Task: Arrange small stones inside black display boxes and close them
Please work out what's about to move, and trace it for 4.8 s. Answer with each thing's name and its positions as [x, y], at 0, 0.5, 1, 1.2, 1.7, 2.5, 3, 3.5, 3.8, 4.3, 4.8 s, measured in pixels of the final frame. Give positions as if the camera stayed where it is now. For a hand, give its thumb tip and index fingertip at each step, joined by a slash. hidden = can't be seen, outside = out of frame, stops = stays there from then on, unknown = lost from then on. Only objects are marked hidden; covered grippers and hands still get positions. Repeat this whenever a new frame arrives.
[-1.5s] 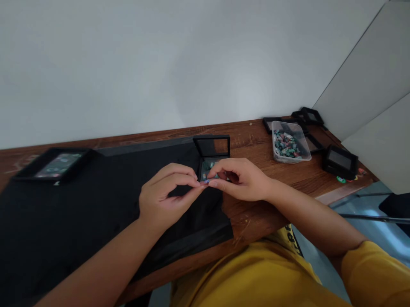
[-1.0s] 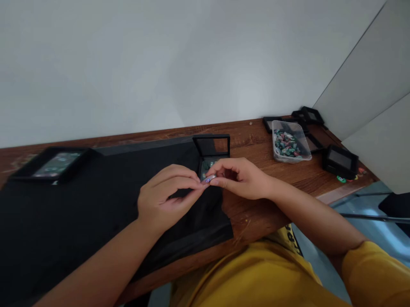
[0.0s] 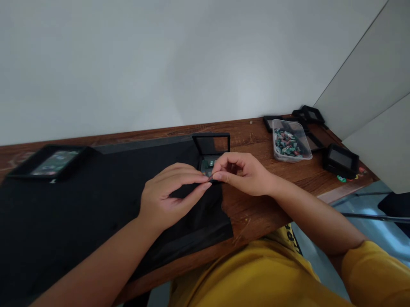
small pinkish-purple stone: [211, 179] [213, 179] [214, 182] [214, 182] [215, 182] [225, 173] [225, 174] [222, 175] stops
left hand: [208, 179]/[210, 181] [211, 182]/[214, 183] [215, 186]/[212, 184] [216, 186]/[212, 185] [213, 184]/[211, 185] [195, 171]/[195, 173] [195, 170]/[195, 172] [193, 168]/[194, 170] [189, 166]/[191, 160] [190, 166]/[191, 161] [191, 167]/[195, 165]
right hand: [209, 179]/[214, 178] [209, 178]/[211, 173] [210, 180]/[210, 176] [209, 182]/[210, 177] [211, 181]/[212, 178] [226, 168]/[222, 169] [225, 182]/[220, 169] [226, 180]/[219, 170] [222, 182]/[218, 171] [224, 178]/[218, 165] [224, 179]/[223, 170]

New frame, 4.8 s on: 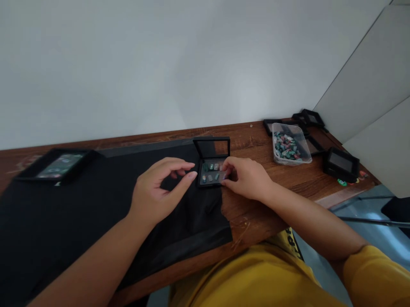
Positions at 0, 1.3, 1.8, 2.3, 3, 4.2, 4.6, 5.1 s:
small gray-green stone: hidden hidden hidden hidden hidden [281, 134] [254, 132] [225, 166]
left hand: [192, 171]/[195, 168] [206, 179]/[203, 175] stops
right hand: [224, 182]/[223, 173] [221, 181]/[218, 172] [224, 181]/[217, 171] [223, 179]/[215, 170] [250, 137]/[249, 132] [282, 137]/[282, 131] [257, 130]/[256, 129] [230, 165]/[224, 166]

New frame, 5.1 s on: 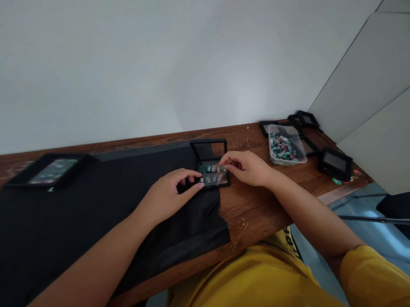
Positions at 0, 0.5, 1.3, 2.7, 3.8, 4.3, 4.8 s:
right hand: [227, 166]/[221, 167] [226, 168]/[222, 168] [229, 170]/[222, 167] [220, 179]/[213, 171] [226, 177]/[220, 164] [225, 177]/[219, 169] [226, 178]/[218, 169]

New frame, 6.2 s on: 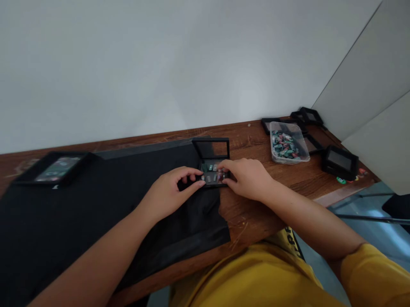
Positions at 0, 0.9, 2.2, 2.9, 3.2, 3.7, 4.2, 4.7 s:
right hand: [225, 178]/[218, 169] [227, 172]/[219, 157] [227, 178]/[219, 168] stops

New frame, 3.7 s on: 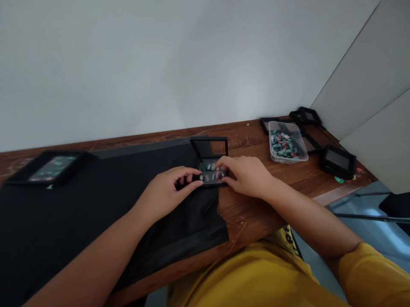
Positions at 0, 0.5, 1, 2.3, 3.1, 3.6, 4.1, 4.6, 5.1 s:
left hand: [202, 179]/[201, 176] [203, 179]/[202, 176] [203, 178]/[201, 176] [203, 178]/[201, 175] [203, 179]/[202, 177] [203, 180]/[202, 177] [205, 180]/[204, 176] [209, 177]/[208, 175] [210, 176]/[209, 175]

